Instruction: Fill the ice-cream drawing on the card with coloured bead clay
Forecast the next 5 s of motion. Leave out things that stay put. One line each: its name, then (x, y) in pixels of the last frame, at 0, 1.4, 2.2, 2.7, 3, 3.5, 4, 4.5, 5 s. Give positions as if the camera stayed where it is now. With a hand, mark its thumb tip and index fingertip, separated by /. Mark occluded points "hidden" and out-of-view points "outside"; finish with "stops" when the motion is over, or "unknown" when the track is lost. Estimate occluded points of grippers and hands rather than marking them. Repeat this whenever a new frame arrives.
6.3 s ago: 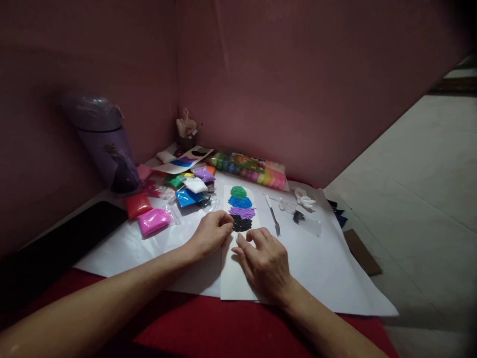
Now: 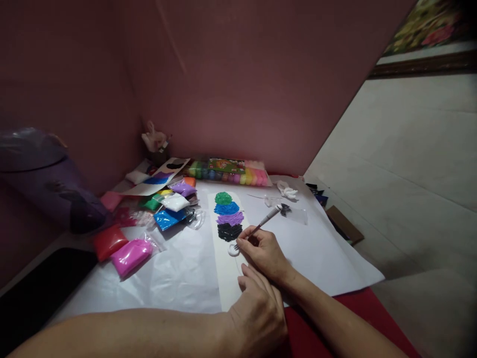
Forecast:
metal fork: (259, 226) (265, 220) (255, 219) (255, 215) (260, 213) (256, 222) (256, 218) (265, 216) (257, 219)
right hand: (240, 240)/(240, 244) (245, 230)/(247, 228) (241, 236)/(242, 237) (243, 230)/(244, 229) (246, 225)/(247, 227) (237, 234)/(238, 236) (241, 230)/(242, 232) (248, 224)/(249, 228) (243, 231)/(243, 233)

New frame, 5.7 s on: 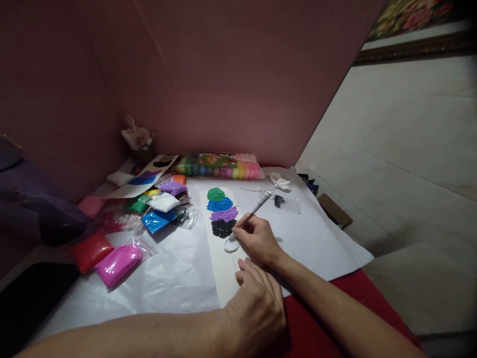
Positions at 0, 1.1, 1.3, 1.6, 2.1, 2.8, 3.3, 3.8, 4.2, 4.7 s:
right hand: (235, 229)/(236, 230) (238, 226)/(239, 228) (238, 227)/(238, 230) (242, 222)/(242, 225) (241, 221)/(241, 224) (240, 223)/(240, 227) (238, 225)/(238, 229) stops

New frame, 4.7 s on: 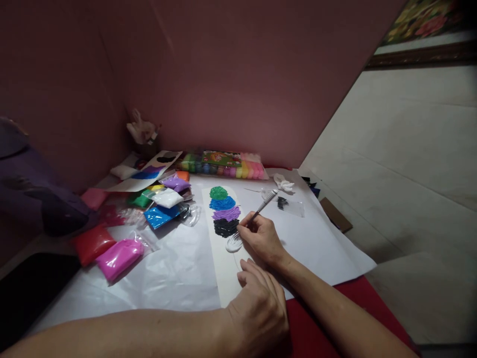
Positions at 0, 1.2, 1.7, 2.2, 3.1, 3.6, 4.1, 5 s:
metal fork: (256, 214) (256, 218) (259, 215) (263, 217) (260, 228) (255, 227) (259, 226) (260, 227)
left hand: (283, 300)/(270, 270) (285, 329)/(280, 315) unknown
right hand: (240, 227)/(241, 230) (242, 234)/(241, 235) (248, 229)/(247, 231) (246, 230)/(247, 233) (238, 237)/(240, 243) (235, 240)/(237, 245) (243, 240)/(243, 247) (241, 239)/(242, 246)

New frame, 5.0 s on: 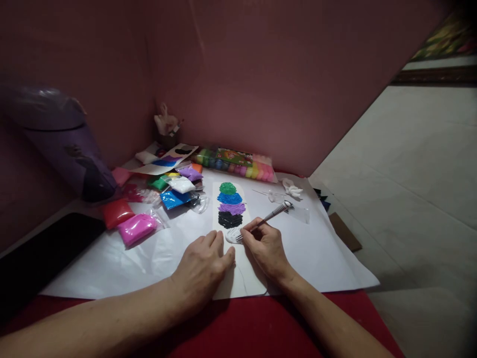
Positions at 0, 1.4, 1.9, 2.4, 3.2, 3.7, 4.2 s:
metal fork: (263, 221) (266, 216) (264, 218) (266, 215) (264, 214) (265, 215) (266, 211)
right hand: (244, 229)/(244, 236) (250, 225)/(250, 231) (247, 224)/(248, 230) (250, 222)/(250, 228) (248, 221)/(248, 226) (248, 220)/(247, 226) (249, 218)/(247, 222)

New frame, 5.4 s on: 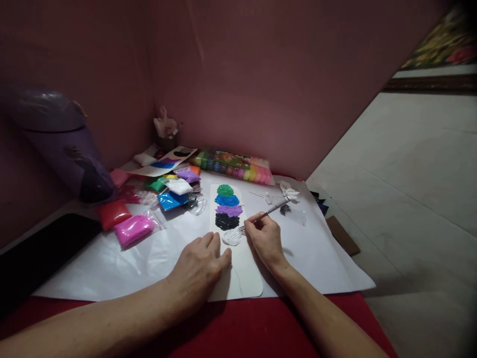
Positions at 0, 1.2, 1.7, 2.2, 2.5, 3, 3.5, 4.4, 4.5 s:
metal fork: (265, 215) (263, 217) (265, 217) (262, 218) (264, 219) (260, 221) stops
right hand: (247, 221)/(247, 225) (248, 225)/(247, 231) (249, 226)/(249, 231) (248, 227)/(247, 233) (250, 226)/(249, 232) (243, 230)/(244, 236) stops

